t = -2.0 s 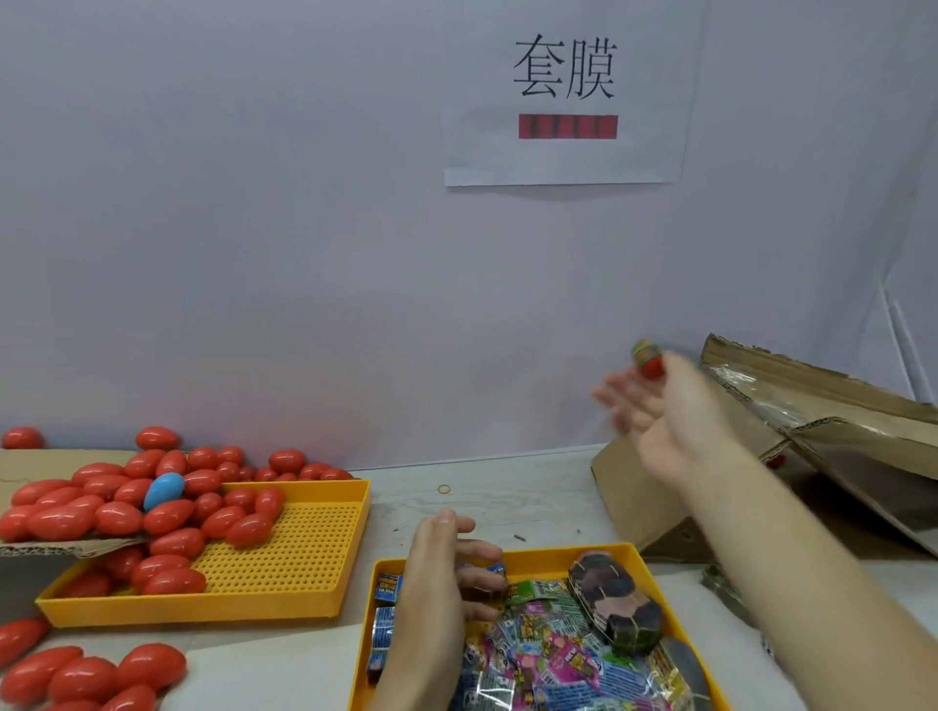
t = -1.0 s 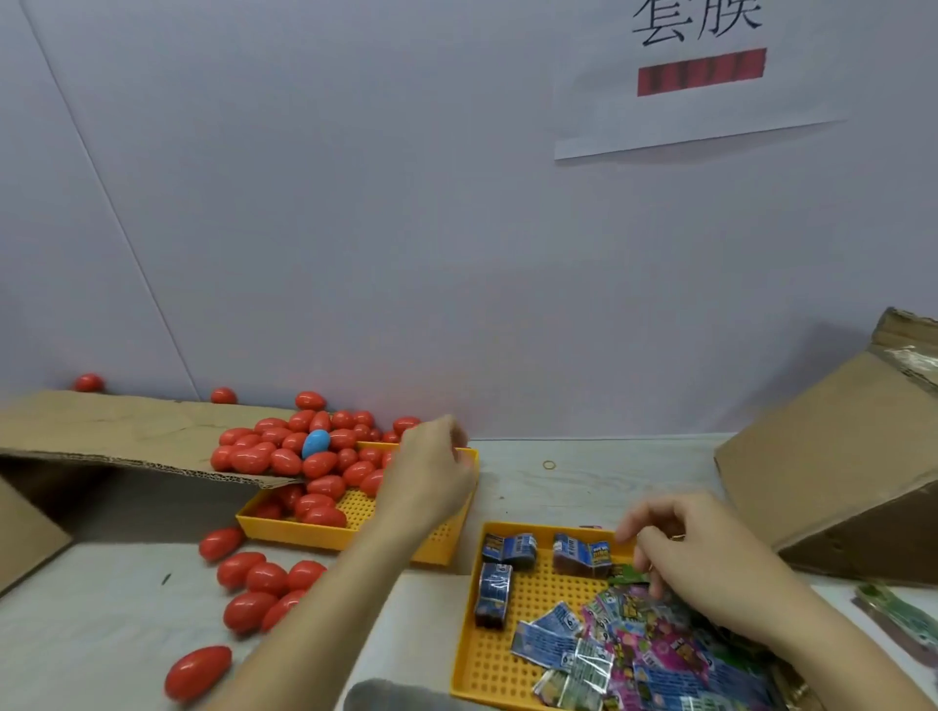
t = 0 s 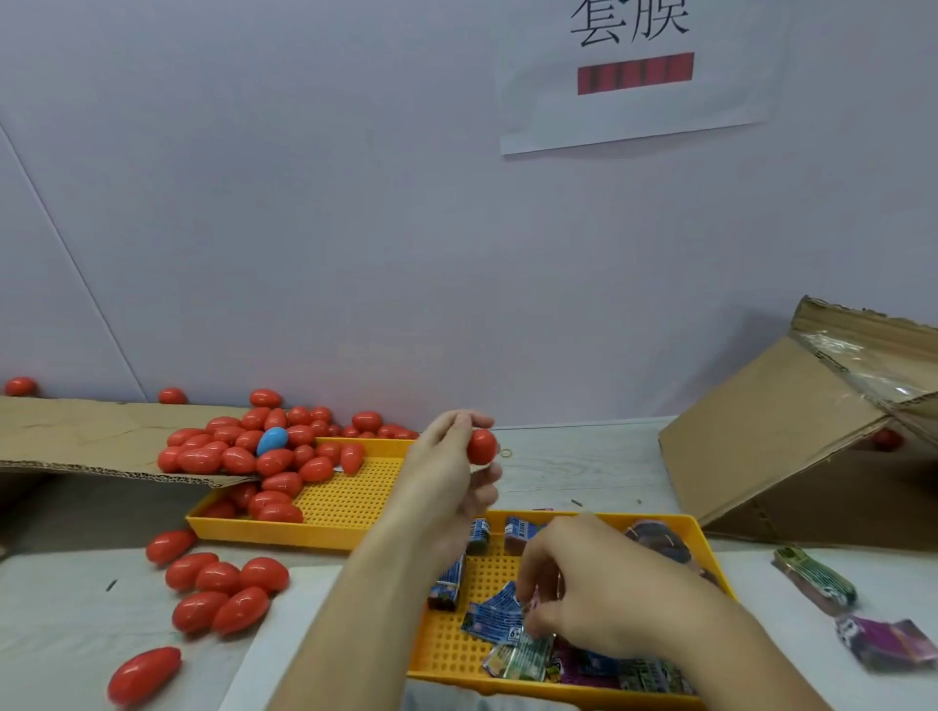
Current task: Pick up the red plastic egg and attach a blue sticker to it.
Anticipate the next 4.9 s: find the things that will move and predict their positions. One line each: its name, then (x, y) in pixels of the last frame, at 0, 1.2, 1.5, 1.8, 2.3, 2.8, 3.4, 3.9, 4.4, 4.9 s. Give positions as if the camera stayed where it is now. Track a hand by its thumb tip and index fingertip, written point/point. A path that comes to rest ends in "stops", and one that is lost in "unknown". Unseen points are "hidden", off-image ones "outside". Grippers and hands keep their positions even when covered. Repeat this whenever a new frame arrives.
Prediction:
red plastic egg: (481, 446) (487, 498) (487, 501) (488, 502) (487, 499) (506, 541) (483, 499) (485, 498) (498, 509) (483, 495)
blue printed sticker sleeve: hidden hidden hidden hidden hidden (572, 495) (551, 493) (545, 495) (566, 502) (543, 483)
green printed sticker sleeve: (529, 655) (538, 628) (531, 612) (539, 612) (547, 619) stops
left hand: (463, 422)/(492, 430) (492, 466)/(518, 478) (493, 468)/(519, 479) (496, 470)/(520, 484) (497, 468)/(522, 487) (575, 564)/(565, 558) (542, 477)/(533, 506) (549, 474)/(534, 507) (569, 511)/(556, 521) (533, 478)/(532, 477)
right hand: (507, 619)/(513, 597) (515, 580)/(518, 587) (517, 562)/(510, 568) (536, 571)/(505, 551) (524, 570)/(516, 516) (572, 486)/(573, 453) (569, 468)/(568, 463) (540, 470)/(528, 466) (559, 488)/(558, 453) (544, 503)/(545, 466)

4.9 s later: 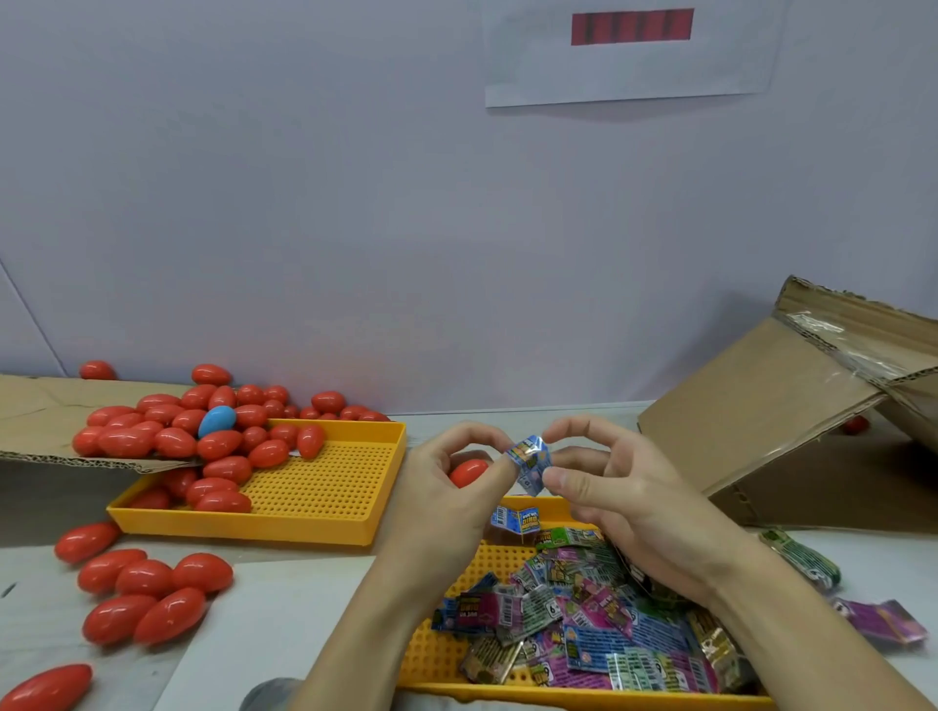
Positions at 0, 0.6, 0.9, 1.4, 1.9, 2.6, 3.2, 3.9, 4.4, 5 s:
red plastic egg: (469, 472) (478, 474) (511, 465) (519, 460) (517, 466) (526, 475) (522, 478) (519, 482) (496, 461) (513, 469)
blue printed sticker sleeve: (529, 462) (542, 471) (551, 448) (551, 442) (532, 453) (546, 466) (540, 469) (536, 473) (516, 446) (522, 455)
left hand: (518, 457)/(516, 456) (536, 473)/(524, 454) (519, 473)/(530, 442) (521, 463)/(519, 445) (526, 457)/(524, 452) (558, 484)/(534, 453) (559, 489)/(534, 456) (556, 484)/(537, 457) (526, 450)/(524, 437) (527, 449)/(521, 454)
right hand: (533, 483)/(531, 443) (547, 448)/(537, 470) (561, 430)/(549, 447) (563, 433)/(552, 443) (544, 458)/(532, 455) (546, 438)/(535, 444) (540, 443)/(529, 457) (532, 450)/(517, 467) (526, 462)/(524, 435) (497, 496)/(517, 445)

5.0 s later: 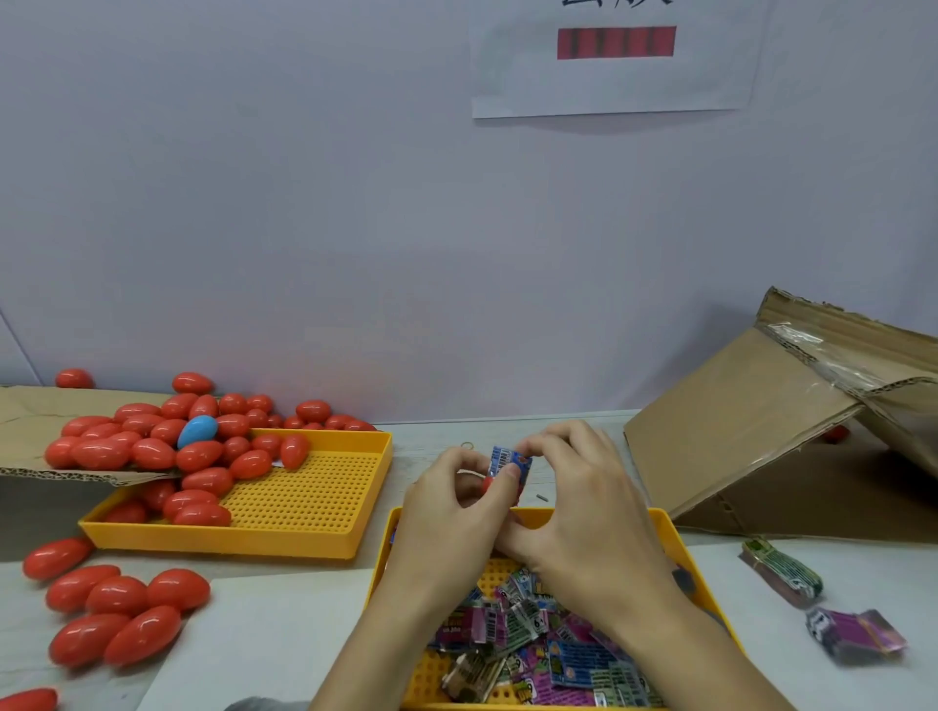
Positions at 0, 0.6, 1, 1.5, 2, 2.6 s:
red plastic egg: (500, 481) (506, 478) (514, 482) (510, 475) (506, 468) (504, 462)
left hand: (514, 460)/(507, 465) (529, 466)/(540, 501) (505, 449)/(549, 479) (485, 445)/(535, 465) (483, 448)/(519, 462) (489, 450)/(535, 462)
right hand: (483, 508)/(504, 456) (492, 507)/(495, 454) (493, 502)/(489, 459) (494, 498)/(493, 434) (496, 487)/(498, 423) (492, 487)/(493, 432)

